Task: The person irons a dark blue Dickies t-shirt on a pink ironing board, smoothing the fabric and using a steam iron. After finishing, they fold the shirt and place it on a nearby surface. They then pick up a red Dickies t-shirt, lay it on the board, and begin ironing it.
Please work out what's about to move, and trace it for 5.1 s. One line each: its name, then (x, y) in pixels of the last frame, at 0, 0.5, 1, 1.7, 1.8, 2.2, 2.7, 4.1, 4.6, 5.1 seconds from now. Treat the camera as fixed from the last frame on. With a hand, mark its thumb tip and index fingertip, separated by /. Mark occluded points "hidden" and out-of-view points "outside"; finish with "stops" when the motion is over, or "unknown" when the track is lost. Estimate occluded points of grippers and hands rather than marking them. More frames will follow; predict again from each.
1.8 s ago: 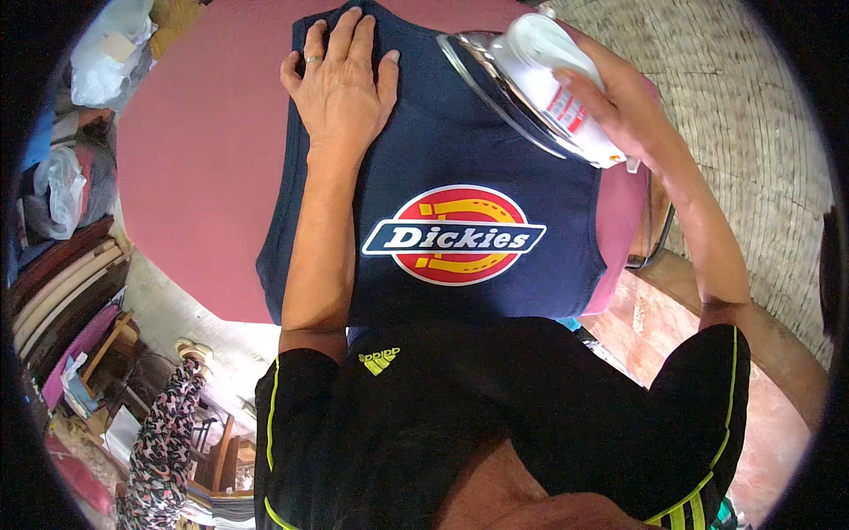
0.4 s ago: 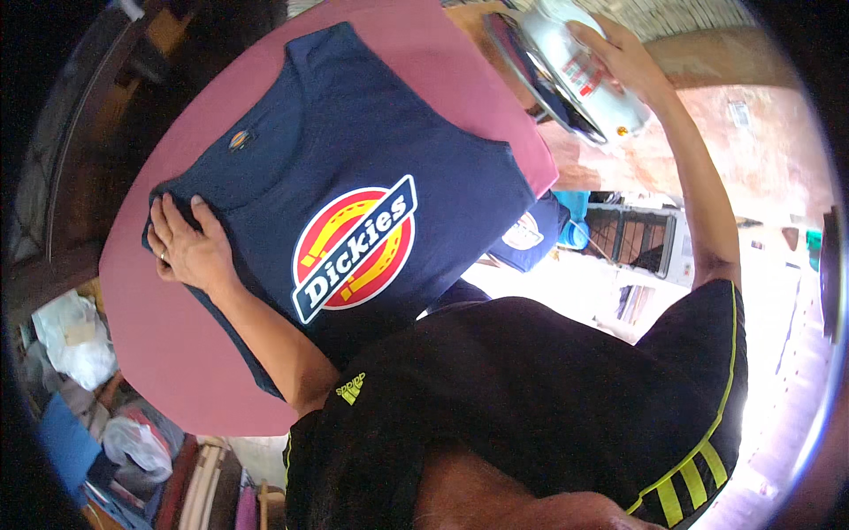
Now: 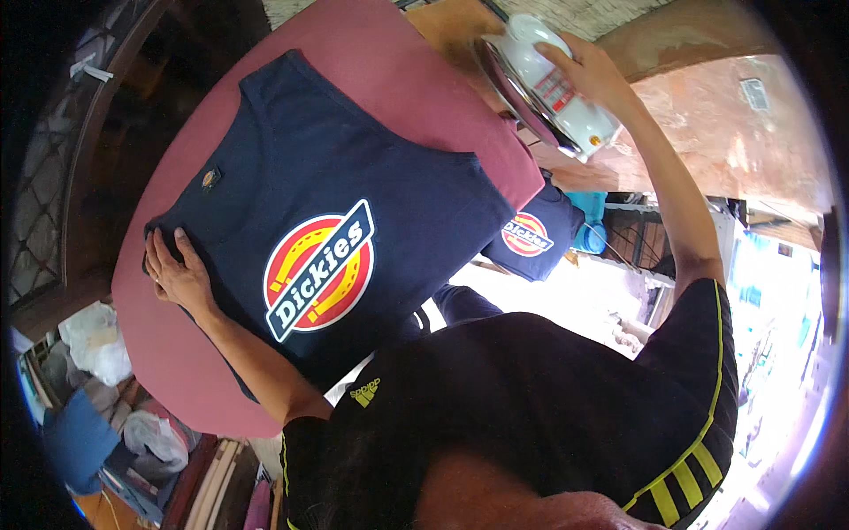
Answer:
white steam iron: (547, 90) (495, 56) (540, 104) (540, 104) (540, 104) (540, 104) hidden hidden hidden hidden
navy Dickies tank top: (318, 249) (307, 251) (315, 245) (446, 335) (480, 351) (536, 297) (536, 219) (493, 225) stops
stack of navy Dickies tank tops: (533, 231) (533, 231) (533, 231) (533, 231) (533, 231) (533, 231) (533, 231) (502, 229) stops
left hand: (179, 234)/(156, 233) (249, 387)/(227, 391) (267, 393)/(264, 402) (270, 440)/(260, 435) (313, 438)/(301, 428) (471, 259)/(474, 247) (471, 220)/(469, 211) (475, 238)/(468, 238) (474, 241)/(466, 239) (459, 237)/(453, 230)
right hand: (537, 44)/(546, 44) (467, 2)/outside (491, 184)/(497, 167) (636, 349)/(643, 342) (655, 369)/(663, 359) (654, 316)/(658, 305) (615, 297)/(616, 293) (542, 272)/(522, 267) (540, 274)/(528, 271) (546, 287)/(542, 283)

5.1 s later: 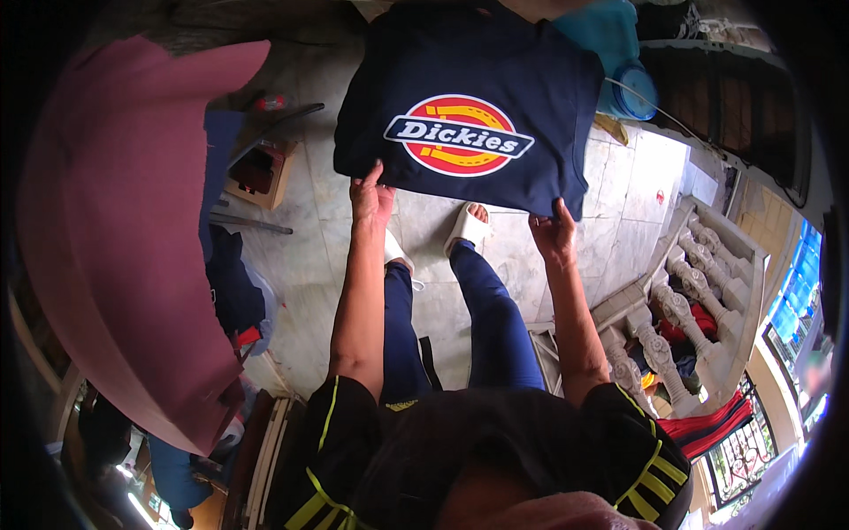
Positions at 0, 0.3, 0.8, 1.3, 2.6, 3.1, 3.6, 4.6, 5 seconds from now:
navy Dickies tank top: (462, 117) (459, 117) (452, 121) (462, 123) (721, 440) (723, 489) (692, 483) (686, 454) (674, 441)
stack of navy Dickies tank tops: (462, 122) (462, 122) (457, 126) (466, 123) (719, 434) (718, 516) (703, 495) hidden hidden
left hand: (375, 158)/(370, 146) (341, 148)/(352, 144) (304, 148)/(314, 139) (326, 149)/(336, 142) unknown
right hand: (560, 199)/(553, 189) (558, 186)/(549, 181) (566, 184)/(566, 177) (559, 191)/(552, 185) (685, 460)/(691, 444) outside (632, 519)/(633, 523) (642, 501)/(634, 508) (687, 464)/(682, 469)

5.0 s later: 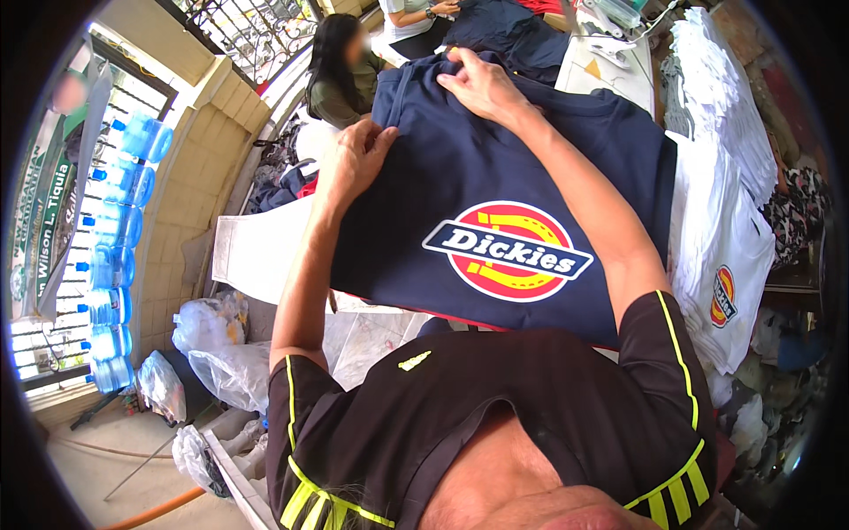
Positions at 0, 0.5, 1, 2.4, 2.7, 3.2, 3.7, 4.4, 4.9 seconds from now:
navy Dickies tank top: (504, 215) (502, 216) (498, 223) (510, 222) (510, 222) (513, 206) (513, 215) (510, 215) (533, 220)
left hand: (393, 131)/(376, 137) (391, 110)/(392, 104) (443, 92)/(443, 71) (384, 235)/(364, 191) (346, 239)/(326, 213) (421, 67)/(448, 61) (428, 55)/(437, 54) (433, 65)/(435, 59) (461, 85)/(445, 56)
right hand: (443, 77)/(452, 55) (451, 50)/(455, 46) (465, 156)/(457, 121) (614, 276)/(637, 241) (636, 308)/(661, 284) (591, 393)/(597, 385) (545, 415)/(543, 415) (551, 403)/(547, 404) (555, 396)/(551, 396)

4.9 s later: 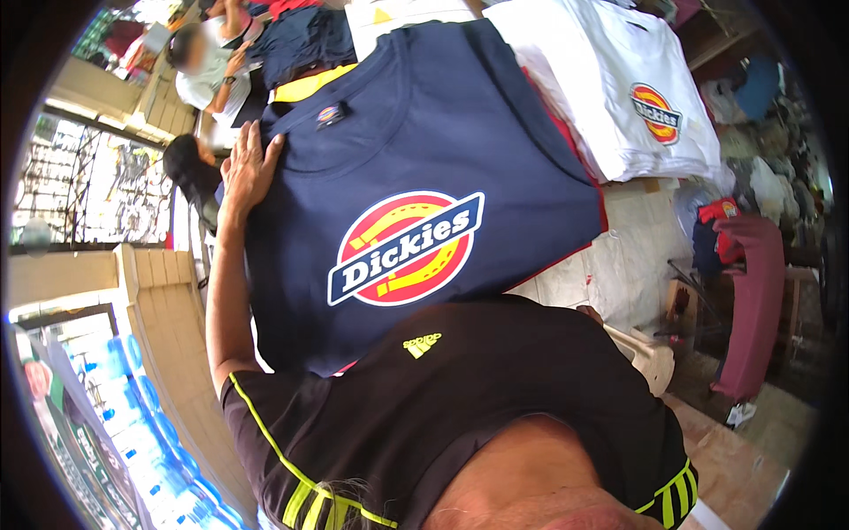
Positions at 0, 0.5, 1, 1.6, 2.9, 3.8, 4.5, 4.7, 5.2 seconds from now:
red Dickies tank top: hidden hidden (728, 218) (728, 218) (736, 226) (721, 234) (727, 234) stops
left hand: (279, 138)/(252, 123) (251, 150)/(244, 132) (376, 5)/outside (751, 224)/(749, 216) (725, 210)/(722, 208) (712, 215)/(709, 212) (723, 225)/(717, 223) (730, 227)/(724, 225) (730, 231)/(726, 227)
right hand: (579, 306)/(576, 307) (567, 314)/(559, 320) (597, 349)/(591, 350) (666, 317)/(662, 315) (771, 262)/(773, 269) (772, 270)/(773, 281) stops

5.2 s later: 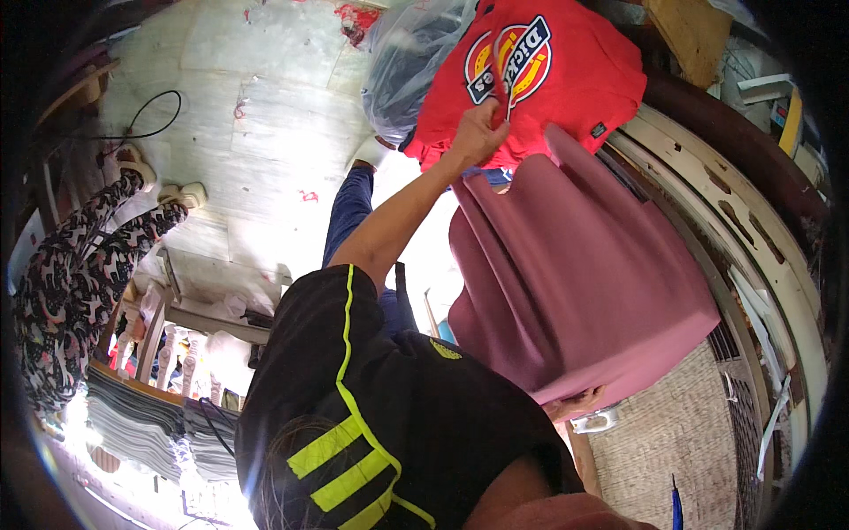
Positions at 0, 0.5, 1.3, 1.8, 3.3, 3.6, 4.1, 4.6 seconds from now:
red Dickies tank top: (541, 74) (541, 76) (533, 80) (533, 82) (511, 433) (581, 402) (599, 339) (607, 341)
left hand: (509, 123)/(495, 110) (496, 120)/(486, 108) (453, 117)/(439, 106) (454, 108)/(450, 103) (403, 423)/(411, 417) (627, 495)/(645, 492) (529, 385)/(541, 387) (535, 376)/(551, 370)

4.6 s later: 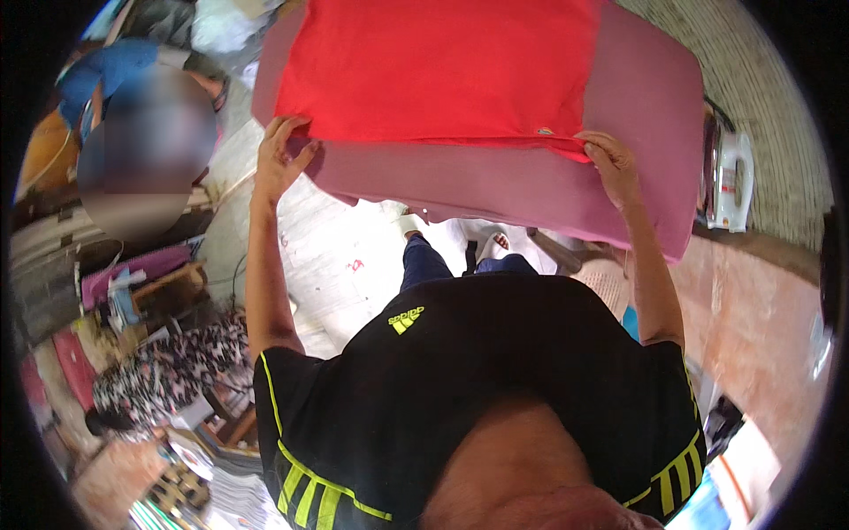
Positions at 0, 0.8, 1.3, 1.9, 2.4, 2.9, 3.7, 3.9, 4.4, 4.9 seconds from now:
red Dickies tank top: (438, 69) (352, 2) (241, 4) (201, 371) (152, 384) (321, 337) (263, 307) (151, 257) (418, 107) (456, 105)
left hand: (316, 140)/(307, 123) (214, 109)/(217, 96) (203, 273)/(183, 261) (228, 473)/(212, 465) (192, 497)/(183, 491) (317, 416)/(317, 416) (250, 388)/(241, 394) (149, 390)/(140, 386) (459, 434)/(472, 437) (539, 230)/(560, 190)

